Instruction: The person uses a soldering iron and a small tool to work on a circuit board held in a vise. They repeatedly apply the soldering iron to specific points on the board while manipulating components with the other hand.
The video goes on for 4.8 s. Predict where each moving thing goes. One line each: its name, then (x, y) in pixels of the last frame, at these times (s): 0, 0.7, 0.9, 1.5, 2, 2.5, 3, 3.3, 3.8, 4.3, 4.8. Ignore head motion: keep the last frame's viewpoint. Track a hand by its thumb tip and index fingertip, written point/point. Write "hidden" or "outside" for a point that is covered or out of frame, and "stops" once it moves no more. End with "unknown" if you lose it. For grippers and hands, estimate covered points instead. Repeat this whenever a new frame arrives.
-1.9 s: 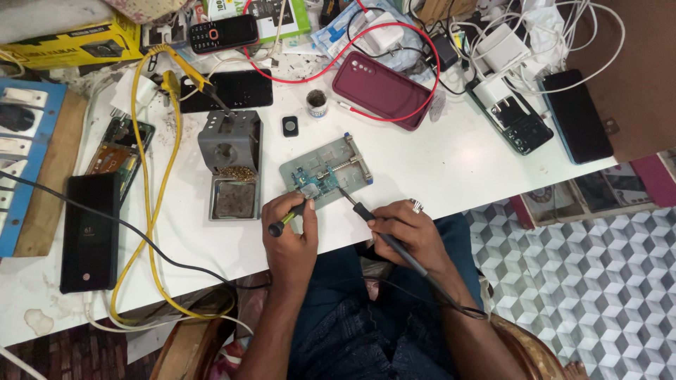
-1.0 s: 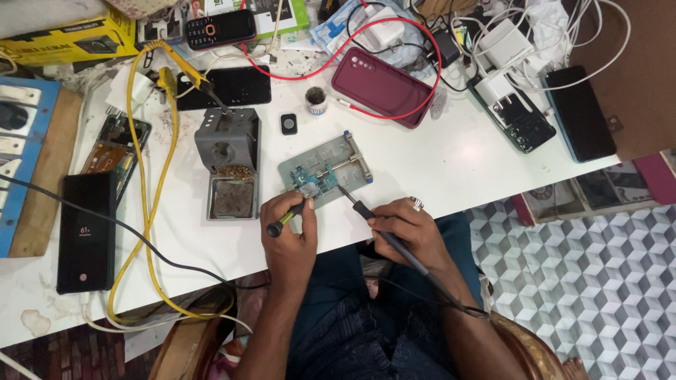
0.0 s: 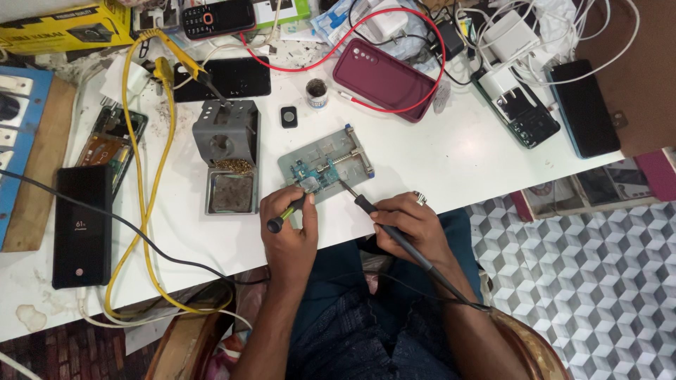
grey and black soldering iron: (404, 242) (403, 242) (403, 242) (418, 225) (418, 222) (419, 222) (420, 221) (420, 221) (415, 222) (410, 230) (409, 229)
right hand: (379, 226)/(374, 218) (378, 227)/(375, 217) (378, 226)/(376, 218) (389, 211)/(391, 203) (388, 208)/(390, 199) (391, 208)/(391, 200) (390, 208)/(391, 200) (392, 207)/(393, 200) (387, 209)/(387, 198) (381, 217)/(382, 207) (380, 218)/(380, 207)

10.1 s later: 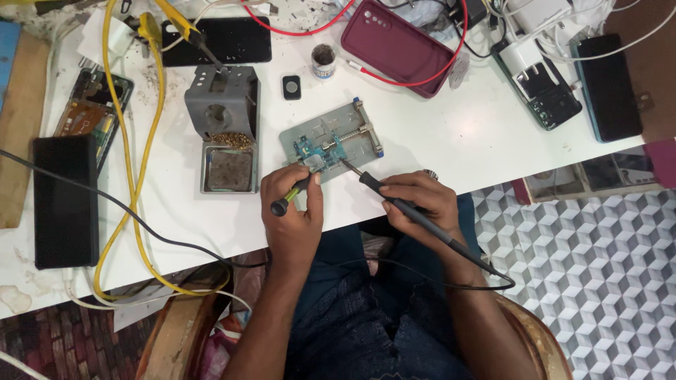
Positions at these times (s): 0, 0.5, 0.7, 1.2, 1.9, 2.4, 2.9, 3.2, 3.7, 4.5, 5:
grey and black soldering iron: (414, 214) (414, 216) (414, 215) (413, 216) (412, 215) (413, 217) (412, 221) (414, 222) (414, 224) (409, 226) (428, 217)
right hand: (385, 205)/(383, 192) (385, 206)/(383, 192) (386, 204)/(383, 192) (385, 206)/(381, 194) (383, 206)/(380, 193) (384, 210)/(381, 193) (384, 212)/(380, 199) (385, 213)/(382, 200) (387, 212)/(384, 199) (382, 220)/(381, 206) (394, 196)/(395, 184)

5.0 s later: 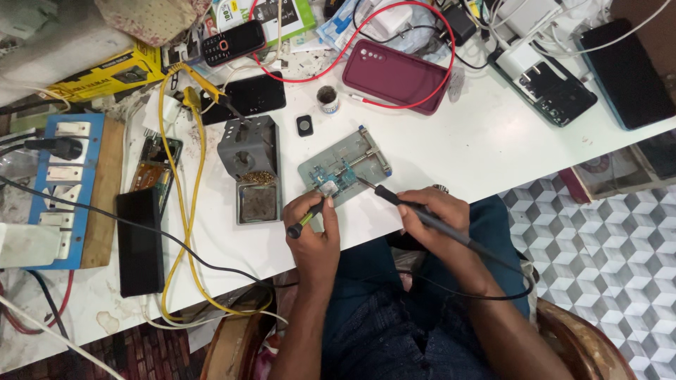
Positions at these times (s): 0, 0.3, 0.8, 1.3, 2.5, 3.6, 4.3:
grey and black soldering iron: (435, 222) (435, 210) (426, 218) (427, 219) (429, 226) (421, 243) (452, 225)
right hand: (400, 206)/(400, 195) (398, 200)/(399, 190) (393, 209)/(395, 198) (395, 209)/(395, 199) (403, 211)/(404, 197) (402, 233)/(389, 212) (418, 210)/(420, 199)

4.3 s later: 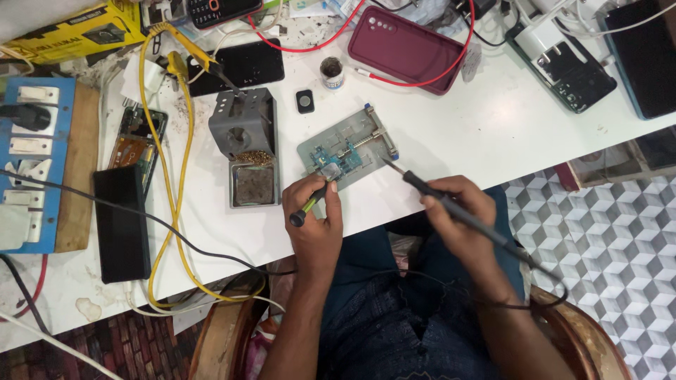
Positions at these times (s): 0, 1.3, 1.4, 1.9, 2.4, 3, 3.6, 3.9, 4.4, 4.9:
grey and black soldering iron: (463, 214) (434, 232) (435, 231) (438, 230) (455, 222) (485, 204) (390, 219) (309, 218) (310, 219) (303, 212)
small green and black screwdriver: (311, 204) (313, 202) (312, 202) (312, 201) (311, 201) (311, 205) (224, 246) (213, 234) (219, 230) (209, 225)
left hand: (333, 187)/(320, 182) (335, 185)/(321, 180) (335, 186)/(321, 180) (333, 185)/(320, 180) (334, 186)/(321, 180) (334, 187)/(320, 184) (249, 219)/(230, 223) (233, 213)/(223, 210) (241, 210)/(227, 209) (236, 210)/(221, 207)
right hand: (427, 197)/(430, 186) (410, 211)/(407, 191) (411, 210)/(407, 191) (413, 209)/(412, 193) (425, 205)/(423, 192) (473, 189)/(461, 181) (362, 215)/(362, 190) (281, 202)/(270, 183) (281, 209)/(267, 186) (277, 200)/(276, 179)

